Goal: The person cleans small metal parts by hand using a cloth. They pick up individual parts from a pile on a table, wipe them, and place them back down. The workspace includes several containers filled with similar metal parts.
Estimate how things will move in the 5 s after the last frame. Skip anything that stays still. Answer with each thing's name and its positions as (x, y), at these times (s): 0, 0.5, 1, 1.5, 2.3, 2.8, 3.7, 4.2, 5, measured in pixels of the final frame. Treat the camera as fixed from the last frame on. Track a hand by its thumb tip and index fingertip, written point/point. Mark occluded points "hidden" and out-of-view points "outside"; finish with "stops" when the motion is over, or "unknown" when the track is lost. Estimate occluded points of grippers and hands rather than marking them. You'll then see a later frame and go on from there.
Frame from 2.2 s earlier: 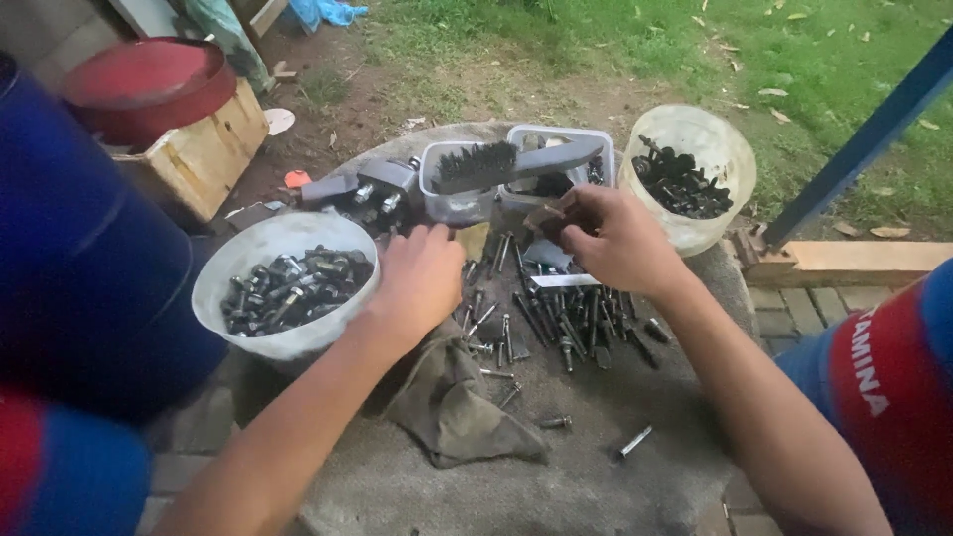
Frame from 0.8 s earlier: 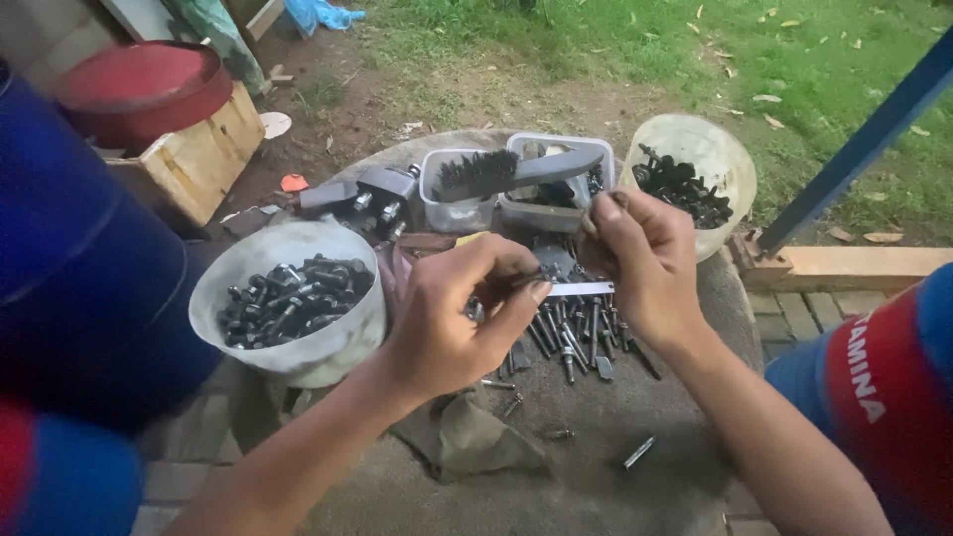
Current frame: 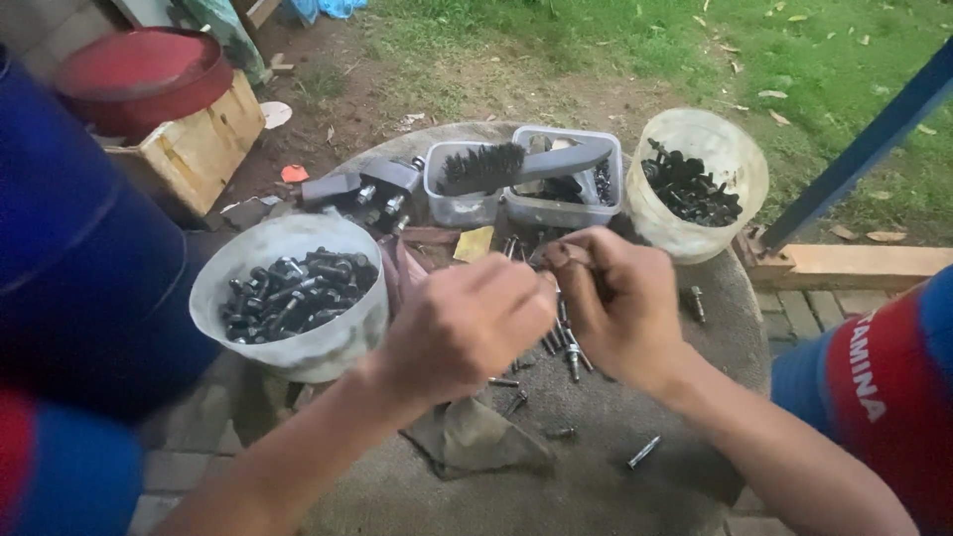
folded brown sandpaper: (566, 256) (581, 263) (605, 305) (612, 315) (600, 281) (585, 294) (584, 305) (600, 309) (602, 297)
steel bolt: (519, 269) (511, 270) (512, 308) (528, 303) (526, 289) (507, 312) (511, 312) (512, 294) hidden
left hand: (536, 276)/(541, 299) (534, 277)/(547, 273) (534, 309)/(535, 295) (541, 312)/(543, 300) (536, 311)/(542, 305) (541, 306)/(528, 295) (547, 304)/(529, 296) (532, 302)/(525, 290) (564, 326)/(569, 319)
right hand: (564, 254)/(549, 265) (576, 267)/(543, 277) (545, 313)/(543, 300) (556, 332)/(536, 316) (578, 293)/(592, 323) (571, 294)/(608, 339) (567, 304)/(616, 340) (593, 310)/(607, 336) (600, 304)/(598, 315)

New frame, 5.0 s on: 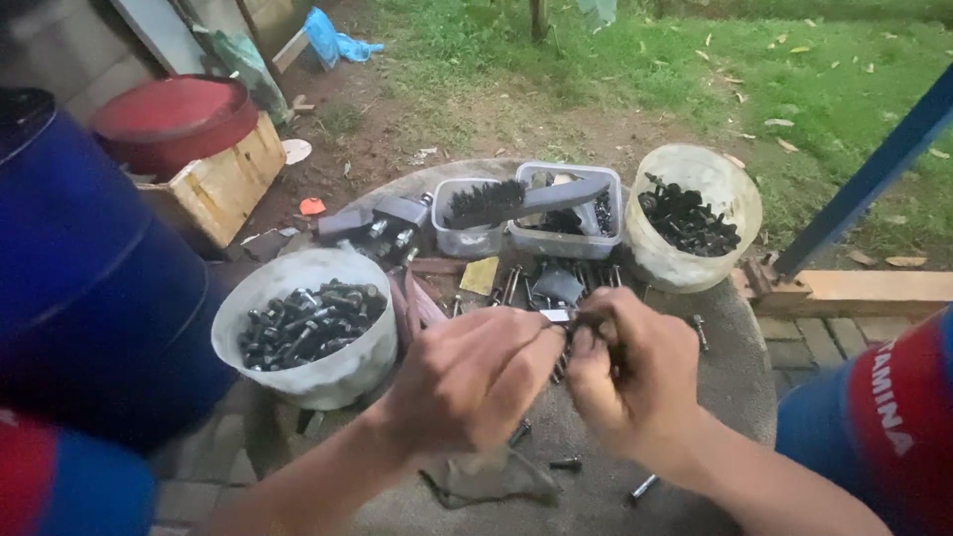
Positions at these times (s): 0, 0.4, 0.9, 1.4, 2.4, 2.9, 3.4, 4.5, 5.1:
dirty olive-grey cloth: (485, 476) (485, 476) (485, 476) (476, 383) (496, 398) (528, 313) (444, 438) stops
folded brown sandpaper: (593, 328) (577, 305) (527, 259) hidden hidden hidden (554, 321) (554, 321) hidden
steel bolt: hidden hidden (429, 287) (442, 319) (463, 370) hidden hidden hidden hidden
left hand: (553, 356)/(558, 349) (517, 299)/(530, 302) (435, 287)/(436, 287) (447, 368)/(455, 368) (464, 391)/(469, 392) (309, 332)/(300, 342) (499, 359)/(487, 332) (525, 356)/(526, 337) (552, 349)/(541, 334)
right hand: (590, 335)/(590, 345) (563, 314)/(569, 327) (524, 301)/(531, 282) (486, 352)/(485, 340) (475, 368)/(466, 351) (531, 279)/(533, 267) (543, 271)/(548, 280) (614, 369)/(594, 352) (562, 350)/(567, 330)

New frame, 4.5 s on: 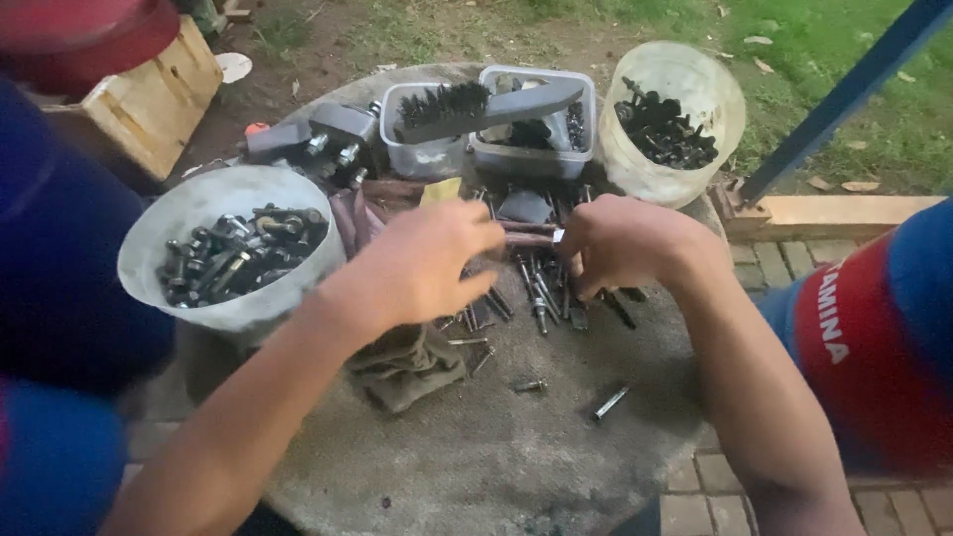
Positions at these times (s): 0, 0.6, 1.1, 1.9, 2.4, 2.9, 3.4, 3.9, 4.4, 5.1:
folded brown sandpaper: (527, 234) hidden hidden (481, 190) (492, 212) hidden hidden hidden hidden hidden
steel bolt: hidden (507, 250) (509, 242) (414, 104) (476, 161) (468, 166) (440, 153) (456, 189) (480, 208) (504, 240)
small grey and yellow sandpaper piece: hidden hidden hidden hidden hidden hidden (486, 227) (485, 205) (508, 214) (525, 257)
left hand: (490, 280)/(491, 260) (517, 268)/(504, 251) (508, 251)/(516, 239) (427, 143)/(422, 125) (467, 178)/(462, 161) (462, 179)/(458, 166) (440, 171)/(434, 163) (447, 205)/(443, 195) (476, 224)/(479, 203) (481, 245)/(504, 226)
right hand: (583, 291)/(563, 275) (528, 269)/(534, 246) (533, 239)/(538, 227) (470, 165)/(452, 173) (521, 182)/(527, 178) (464, 270)/(444, 265) (471, 203)/(468, 217) (494, 231)/(492, 175) (511, 220)/(519, 217) (539, 242)/(542, 235)

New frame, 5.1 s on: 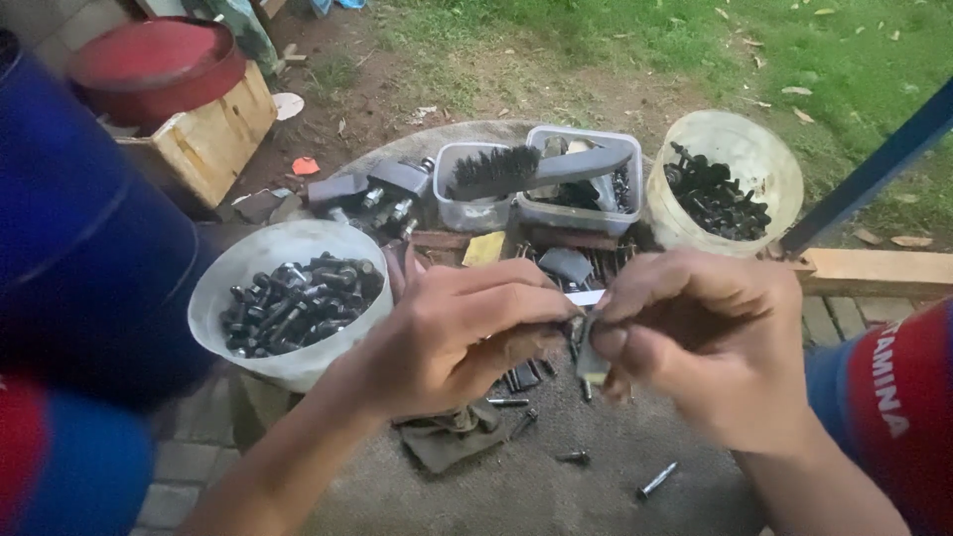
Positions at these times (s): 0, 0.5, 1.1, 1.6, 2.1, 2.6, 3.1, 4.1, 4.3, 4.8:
steel bolt: (570, 331) (575, 342) (584, 364) (583, 356) (583, 360) (585, 361) (577, 356) (564, 324) (568, 350) (561, 335)
small grey and yellow sandpaper piece: (593, 351) (606, 366) (625, 334) (604, 395) (601, 399) (606, 390) (605, 301) (579, 325) (602, 325) (631, 310)
left hand: (547, 335)/(570, 315) (550, 346)/(574, 336) (555, 361)/(576, 353) (548, 361)/(575, 343) (553, 367)/(574, 345) (561, 369)/(580, 346) (554, 363)/(571, 331) (551, 350)/(560, 320) (552, 365)/(565, 337) (555, 353)/(558, 327)
right hand: (610, 340)/(609, 327) (624, 363)/(614, 335) (631, 305)/(642, 310) (621, 370)/(625, 357) (628, 374)/(629, 357) (619, 360)/(641, 359) (617, 309)/(621, 296) (591, 354)/(594, 323) (591, 351)/(601, 305) (635, 325)/(655, 320)

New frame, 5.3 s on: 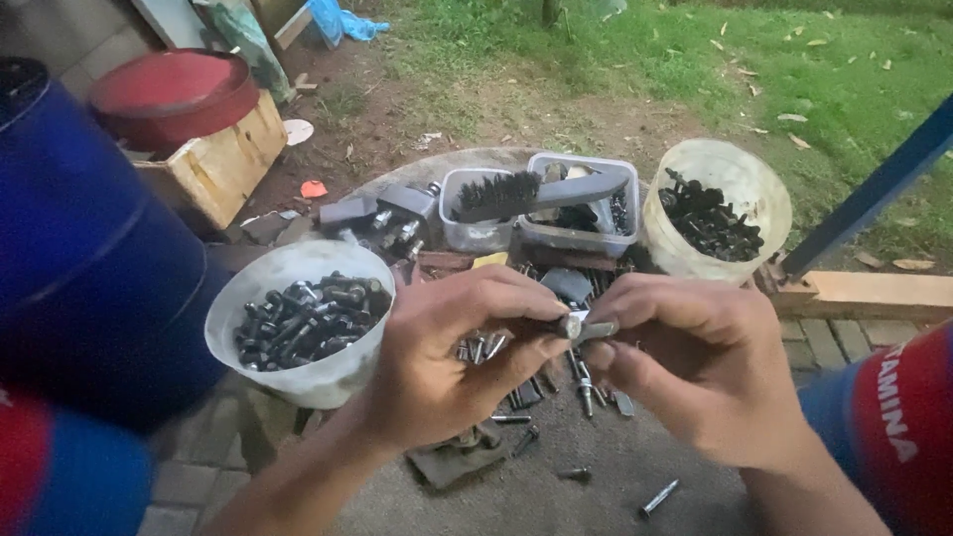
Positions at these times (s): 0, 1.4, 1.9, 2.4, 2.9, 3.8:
steel bolt: (566, 326) (560, 330) (573, 351) (579, 359) (578, 367) (582, 379)
small grey and yellow sandpaper piece: (597, 331) (602, 325) (600, 354) (605, 361) (603, 369) (613, 380)
left hand: (557, 343)/(558, 318) (548, 349)/(558, 329) (539, 356)/(576, 340) (546, 365)/(572, 338) (545, 373)/(573, 346) (553, 385)/(577, 367)
right hand: (591, 355)/(591, 358) (601, 346)/(603, 352) (600, 361)/(612, 406) (605, 360)/(631, 415) (599, 375)/(631, 424) (603, 387)/(651, 412)

